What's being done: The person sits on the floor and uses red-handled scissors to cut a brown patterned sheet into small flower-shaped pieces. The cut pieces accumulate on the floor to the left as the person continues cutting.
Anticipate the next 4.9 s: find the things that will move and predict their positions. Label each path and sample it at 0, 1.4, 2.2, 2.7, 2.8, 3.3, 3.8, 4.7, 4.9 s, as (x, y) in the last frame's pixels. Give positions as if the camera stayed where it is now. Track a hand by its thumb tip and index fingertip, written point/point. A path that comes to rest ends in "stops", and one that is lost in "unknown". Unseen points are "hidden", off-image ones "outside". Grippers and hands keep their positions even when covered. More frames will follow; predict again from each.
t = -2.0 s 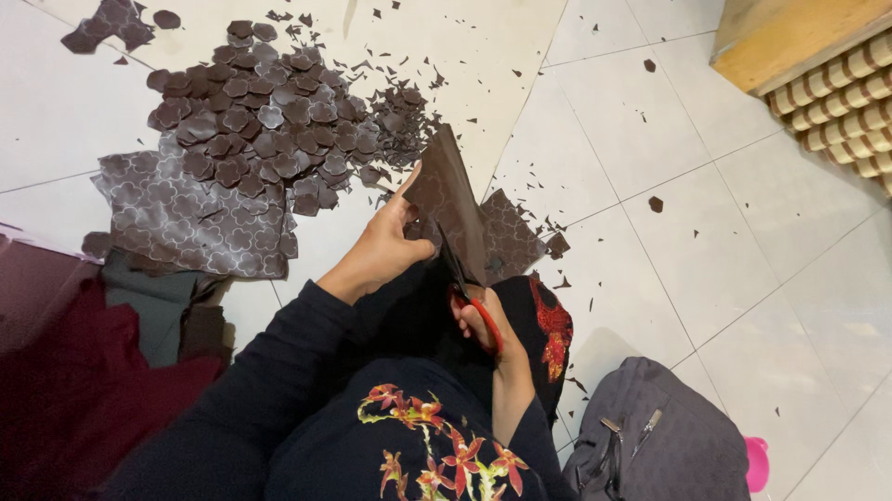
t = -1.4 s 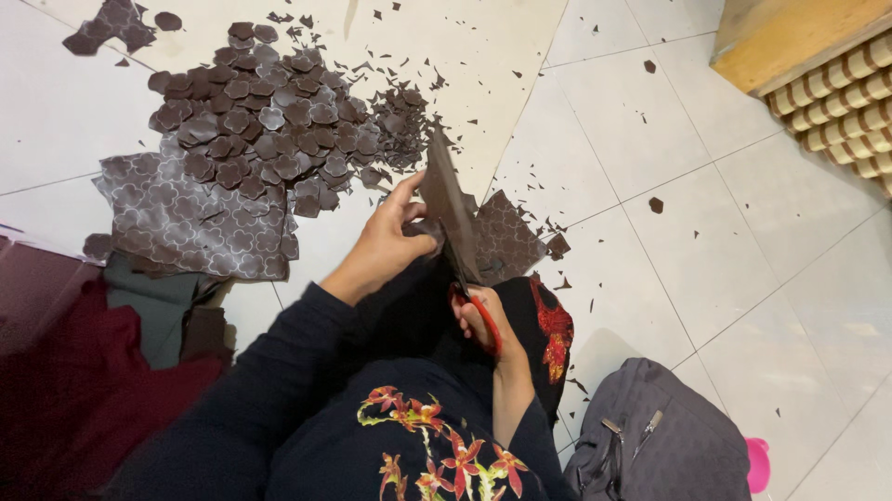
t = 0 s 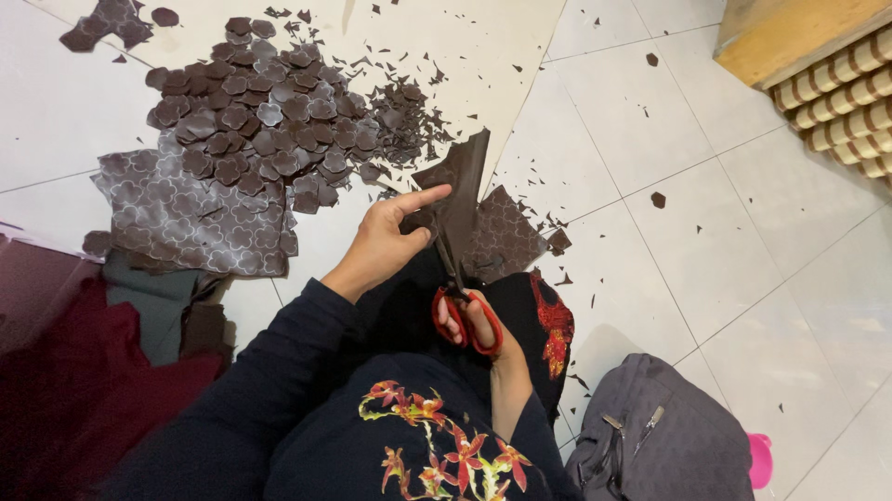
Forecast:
brown flower-patterned sheet with gray edge: (454, 191) (462, 191) (466, 192) (468, 192) (473, 192) (475, 197) (480, 200) stops
left hand: (424, 235)/(447, 189) (435, 241)/(451, 188) (435, 241)/(453, 189) (436, 243)/(456, 189) (437, 242)/(458, 188) (437, 247)/(460, 195) (438, 250)/(464, 199) (444, 245)/(457, 188) (441, 246)/(457, 189)

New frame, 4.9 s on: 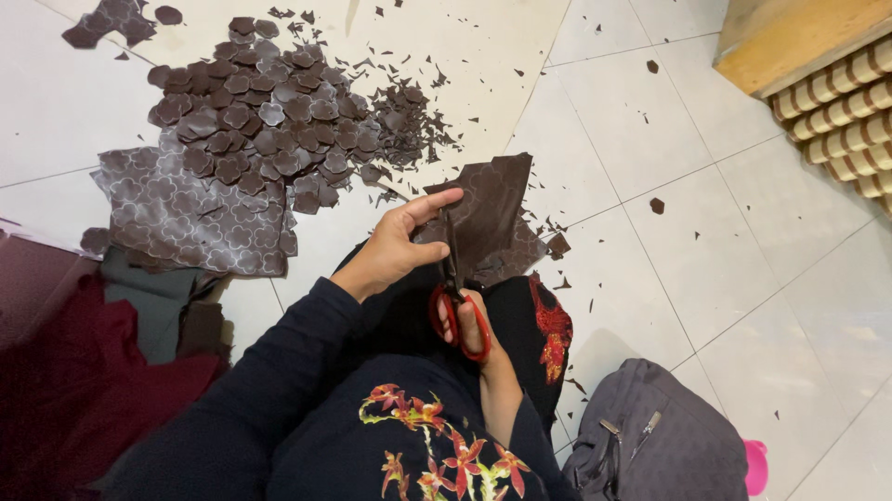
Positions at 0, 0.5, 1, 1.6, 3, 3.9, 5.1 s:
red-handled scissors: (453, 283) (453, 286) hidden hidden (473, 278) (494, 268) (449, 287)
brown flower-patterned sheet with gray edge: (486, 206) (482, 205) (490, 208) (488, 226) hidden (410, 114) (410, 114)
small brown flower cutout: hidden hidden hidden hidden (428, 218) (441, 250) (427, 239)
left hand: (443, 253)/(461, 196) (448, 252)/(457, 193) (440, 258)/(462, 198) (417, 269)/(459, 218) (435, 236)/(439, 205) (448, 258)/(446, 242) (437, 242)/(425, 230)

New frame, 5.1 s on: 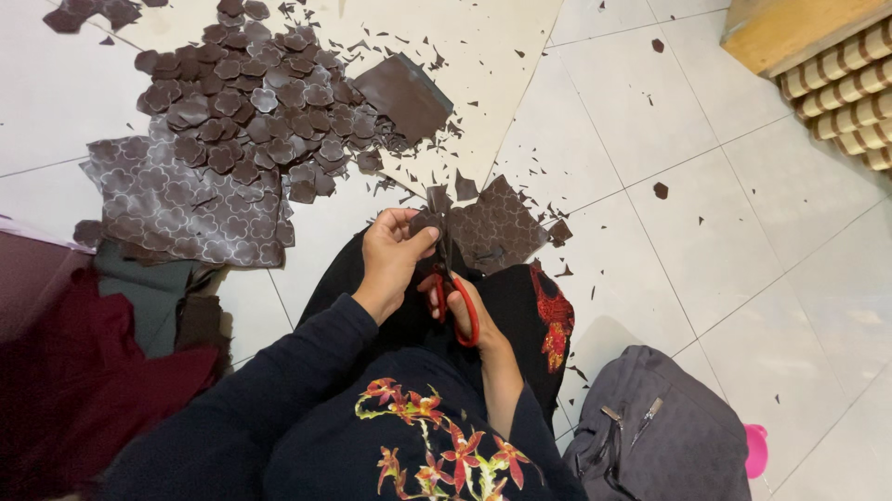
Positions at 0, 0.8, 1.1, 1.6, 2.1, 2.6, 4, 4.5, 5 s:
red-handled scissors: (447, 276) (451, 275) (450, 274) (450, 272) (452, 272) (448, 271) (452, 273) (455, 278) (482, 336)
small brown flower cutout: (424, 227) (427, 224) (425, 221) (426, 220) (427, 221) (417, 221) (430, 229) (434, 225) (462, 277)
left hand: (434, 230)/(421, 217) (435, 230)/(425, 216) (433, 229)/(423, 214) (435, 228)/(424, 214) (435, 227)/(425, 213) (428, 227)/(427, 217) (437, 235)/(434, 223) (441, 232)/(440, 221) (466, 287)/(465, 269)
right hand: (456, 292)/(421, 286) (466, 294)/(433, 295) (466, 293)/(437, 297) (463, 288)/(439, 298) (462, 282)/(440, 297) (447, 279)/(421, 267) (470, 285)/(425, 289) (465, 290)/(425, 282) (497, 380)/(453, 347)

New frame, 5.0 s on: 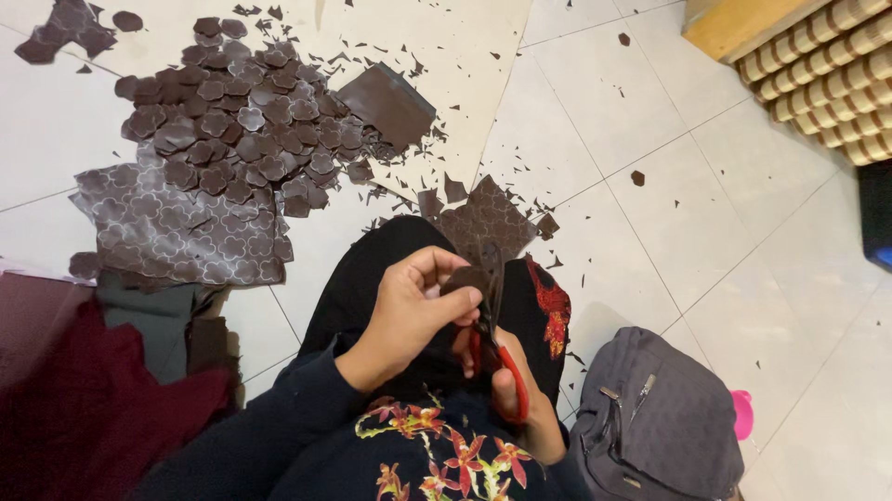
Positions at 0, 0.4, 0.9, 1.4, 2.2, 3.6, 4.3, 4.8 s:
red-handled scissors: (489, 335) (487, 353) (487, 354) (483, 356) (505, 339) (540, 343) (521, 280) (513, 240)
small brown flower cutout: (467, 283) (463, 294) (463, 291) (455, 297) (462, 295) hidden hidden hidden
left hand: (472, 292)/(469, 275) (473, 305)/(468, 288) (466, 297)/(463, 294) (465, 304)/(456, 304) (451, 299)/(467, 288) (386, 369)/(388, 343) (379, 365)/(385, 343) (392, 268)/(397, 259)
right hand: (508, 375)/(461, 347) (511, 385)/(463, 374) (500, 404)/(454, 340) (508, 407)/(469, 380) (504, 369)/(469, 343) (530, 363)/(544, 350) (513, 297)/(507, 284) (506, 211)/(495, 220)

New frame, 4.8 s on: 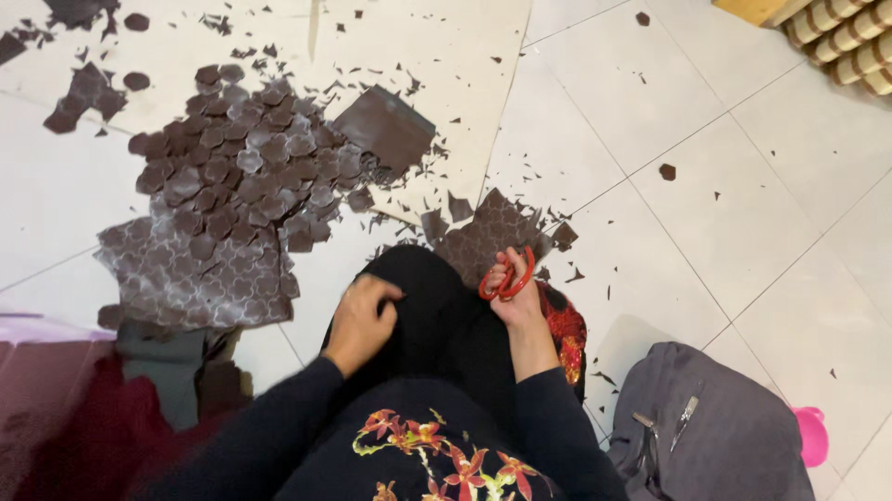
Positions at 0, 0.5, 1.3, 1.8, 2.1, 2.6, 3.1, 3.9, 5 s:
red-handled scissors: (519, 262) (517, 243) (518, 240) (526, 272) (598, 304) (618, 337) (582, 337) (584, 341) (472, 394)
brown flower-patterned sheet with gray edge: (383, 131) (383, 131) (417, 112) (465, 232) (504, 275) (500, 318) (482, 262) (471, 248) (428, 212)
left hand: (392, 302)/(396, 292) (419, 177)/(423, 164) (420, 132)/(418, 108) (417, 257)/(415, 216) (410, 324)/(438, 298) (430, 345)/(440, 344) (438, 329)/(447, 287) (427, 314)/(438, 299) (428, 329)/(425, 280)
right hand: (508, 230)/(497, 241) (498, 218)/(495, 225) (505, 215)/(493, 225) (484, 275)/(494, 268) (544, 318)/(569, 294) (561, 346)/(597, 323) (538, 360)/(546, 323) (541, 357)/(557, 326) (460, 421)/(455, 394)

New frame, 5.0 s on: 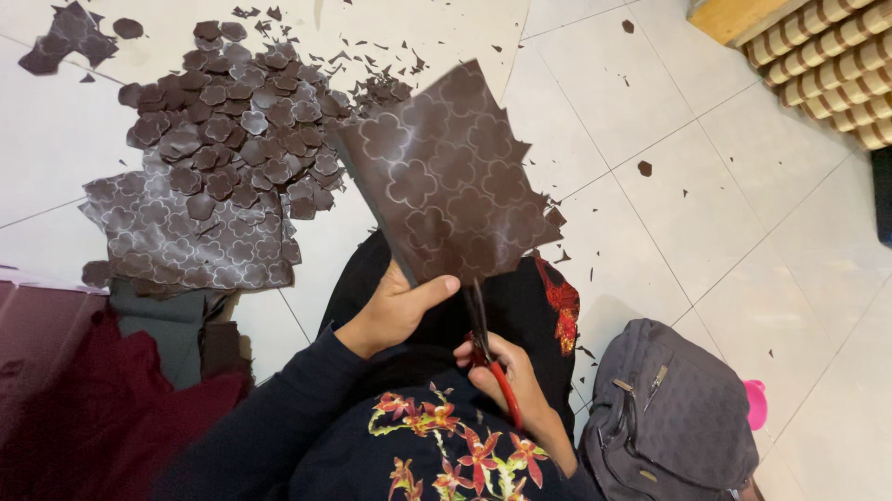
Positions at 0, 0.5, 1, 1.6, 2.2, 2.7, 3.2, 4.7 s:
red-handled scissors: (482, 351) (485, 351) (490, 347) (494, 348) (501, 351) (506, 349) (509, 352) (520, 366)
brown flower-patterned sheet with gray edge: (446, 178) (455, 196) (454, 196) (454, 195) (461, 195) (468, 200) (480, 208) (521, 247)
left hand: (450, 284)/(448, 238) (457, 292)/(445, 226) (469, 290)/(457, 238) (475, 297)/(472, 262) (477, 299)/(469, 252) (471, 300)/(464, 246) (474, 307)/(472, 246) (489, 334)/(511, 250)
right hand: (473, 373)/(462, 353) (479, 373)/(470, 365) (495, 374)/(468, 362) (505, 378)/(476, 369) (504, 377)/(485, 371) (515, 379)/(502, 377) (535, 384)/(499, 377) (554, 395)/(500, 375)

